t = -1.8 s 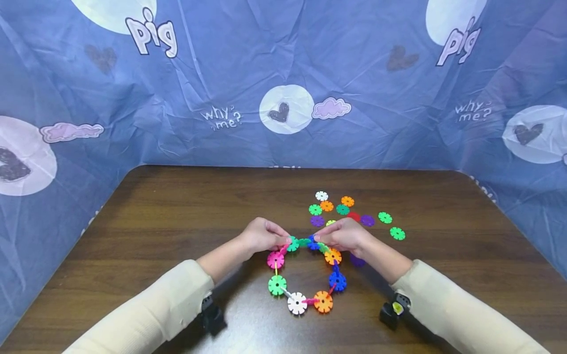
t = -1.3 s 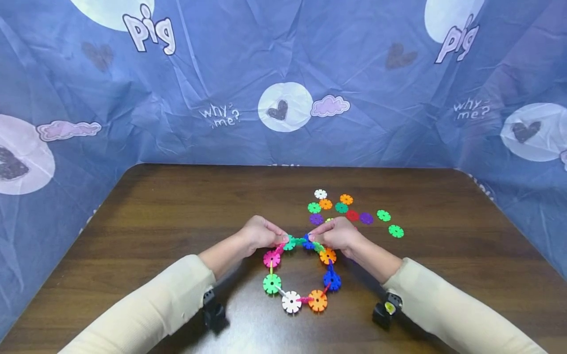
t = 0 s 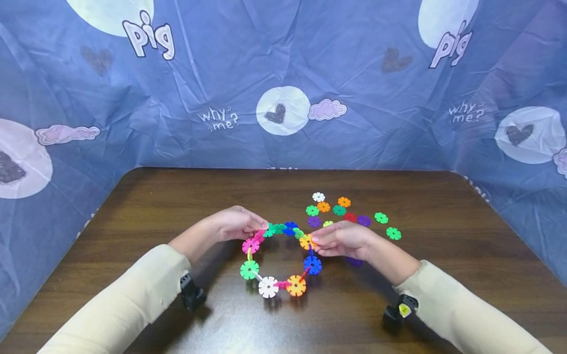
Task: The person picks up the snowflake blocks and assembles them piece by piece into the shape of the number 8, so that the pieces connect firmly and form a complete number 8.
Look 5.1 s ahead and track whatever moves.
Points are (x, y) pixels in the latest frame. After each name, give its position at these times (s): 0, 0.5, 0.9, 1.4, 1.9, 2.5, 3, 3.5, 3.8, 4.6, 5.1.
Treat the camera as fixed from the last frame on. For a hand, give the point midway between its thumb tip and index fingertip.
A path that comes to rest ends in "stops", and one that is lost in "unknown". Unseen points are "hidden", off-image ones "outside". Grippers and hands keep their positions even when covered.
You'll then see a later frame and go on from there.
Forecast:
multicolored snowflake block ring: (281, 259) (274, 261) (262, 242) (259, 244) (252, 242) (248, 245) (251, 246) (252, 246) (252, 246) (251, 242) (250, 237)
red snowflake block: hidden hidden hidden hidden (333, 238) (332, 239) (332, 240) (301, 235) (291, 235) (286, 232) (287, 227)
left hand: (266, 226) (259, 213) (280, 223) (283, 237) (277, 235) (273, 237) (276, 244) (276, 243) (275, 243) (276, 238) (274, 234)
right hand: (306, 237) (300, 240) (295, 231) (287, 238) (305, 213) (326, 236) (326, 239) (297, 231) (289, 231) (284, 228) (305, 205)

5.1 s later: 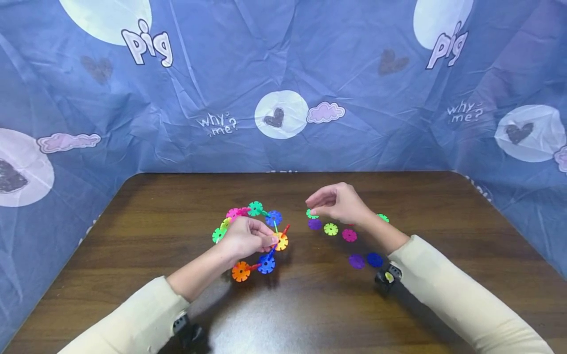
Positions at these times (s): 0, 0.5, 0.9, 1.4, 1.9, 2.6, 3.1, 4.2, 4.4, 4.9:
multicolored snowflake block ring: (250, 241) (245, 243) (245, 244) (247, 242) (249, 242) (251, 242) (250, 251) (259, 263) stops
red snowflake block: (286, 230) (282, 232) (282, 232) (281, 232) (285, 235) (286, 241) stops
yellow snowflake block: (330, 229) (330, 228) (320, 226) (301, 224) (296, 224) (295, 232) (291, 228) (293, 230) (294, 230) (289, 229)
left hand: (274, 238) (270, 239) (269, 239) (269, 239) (271, 240) (273, 243) (275, 242) (282, 222) (287, 224) (282, 226)
right hand: (305, 208) (327, 227) (317, 222) (299, 219) (295, 219) (290, 225) (289, 221) (292, 224) (294, 224) (300, 224)

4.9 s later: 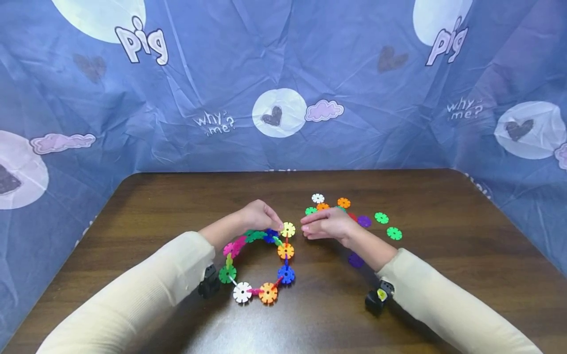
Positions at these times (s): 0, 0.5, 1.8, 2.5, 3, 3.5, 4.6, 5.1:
multicolored snowflake block ring: (258, 265) (255, 261) (256, 259) (257, 264) (254, 266) (265, 276) (252, 273) (251, 273)
red snowflake block: (287, 241) (281, 232) (281, 229) (285, 236) (283, 238) (288, 243) (274, 239) (273, 239)
yellow snowflake block: (288, 229) (280, 222) (280, 218) (285, 224) (283, 226) (285, 231) (272, 227) (270, 228)
purple snowflake block: (356, 261) (356, 261) (305, 217) (296, 217) (291, 219) (291, 222) (279, 217) (277, 219)
blue snowflake block: (374, 259) (374, 259) (374, 259) hidden hidden hidden (375, 258) (357, 251)
left hand: (281, 226) (274, 221) (274, 217) (280, 220) (279, 222) (281, 227) (269, 222) (267, 223)
right hand: (299, 223) (345, 252) (302, 215) (292, 213) (287, 216) (286, 218) (365, 254) (348, 244)

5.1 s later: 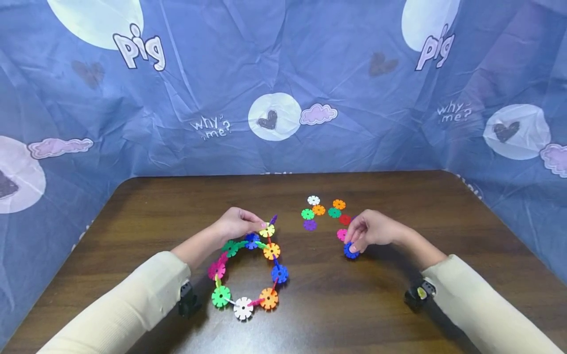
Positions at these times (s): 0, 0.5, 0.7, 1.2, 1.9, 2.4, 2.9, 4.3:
multicolored snowflake block ring: (248, 274) (245, 276) (245, 276) (245, 277) (242, 277) (242, 274) (260, 274) (266, 287)
blue snowflake block: (352, 251) (312, 231) (301, 225) (288, 217) (286, 221) (285, 219) (277, 212) (272, 218)
left hand: (264, 225) (262, 225) (262, 226) (265, 226) (266, 229) (267, 227) (265, 224) (269, 214)
right hand: (343, 244) (307, 226) (297, 219) (284, 211) (281, 215) (280, 214) stops

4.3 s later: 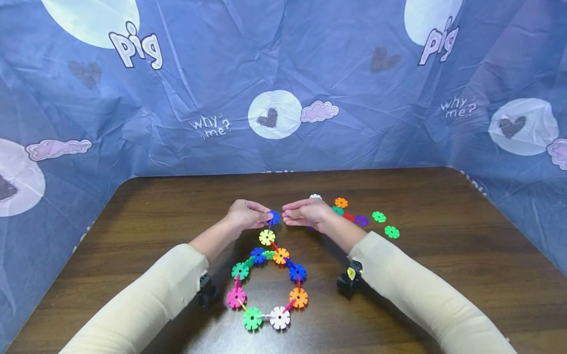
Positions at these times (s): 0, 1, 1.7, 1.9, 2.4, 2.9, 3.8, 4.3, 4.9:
multicolored snowflake block ring: (268, 287) (263, 287) (262, 288) (262, 288) (262, 289) (261, 292) (265, 297) (253, 304) (251, 304)
red snowflake block: (274, 247) (270, 246) (271, 247) (271, 247) (270, 247) (271, 250) (275, 254) (263, 257) (261, 257)
yellow snowflake block: (267, 237) (263, 237) (264, 238) (264, 236) (263, 236) (264, 239) (267, 243) (256, 245) (254, 246)
purple snowflake block: (270, 227) (267, 227) (267, 228) (268, 228) (267, 226) (268, 228) (270, 233) (260, 235) (257, 236)
blue snowflake block: (273, 217) (269, 218) (270, 218) (270, 218) (270, 216) (271, 218) (273, 224) (264, 228) (262, 228)
purple snowflake block: hidden (306, 226) (282, 212) (282, 212) (279, 211) (277, 213) (281, 218) (272, 222) (271, 222)
left hand: (270, 213) (267, 213) (267, 213) (267, 212) (268, 212) (268, 215) (273, 218) (265, 221) (263, 222)
right hand: (283, 209) (301, 222) (280, 207) (280, 208) (276, 207) (274, 209) (323, 225) (339, 235) (340, 227)

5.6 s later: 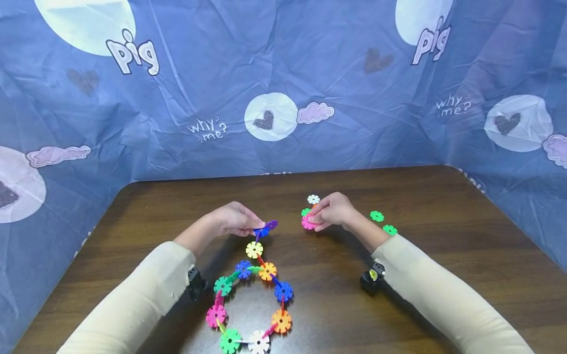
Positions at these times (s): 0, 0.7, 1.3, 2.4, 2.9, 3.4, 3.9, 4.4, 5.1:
multicolored snowflake block ring: (250, 307) (251, 307) (255, 302) (298, 303) stops
red snowflake block: (260, 261) (264, 262) (269, 258) (282, 262) stops
yellow snowflake block: (254, 250) (257, 251) (262, 247) (271, 257) stops
purple snowflake block: (258, 240) (262, 240) (265, 237) (268, 247) stops
pink snowflake block: (309, 222) (287, 221) (285, 218) (277, 220) (279, 222) (276, 221) stops
red snowflake block: (346, 217) (346, 217) (346, 217) (346, 217) (346, 217) (346, 217) (346, 217) (346, 217) (311, 219)
left hand: (263, 225) (267, 224) (268, 221) (264, 219) (274, 217) (271, 216) stops
right hand: (305, 217) (285, 216) (282, 211) (278, 215) (280, 217) (290, 199) (317, 197) (339, 215) (307, 215)

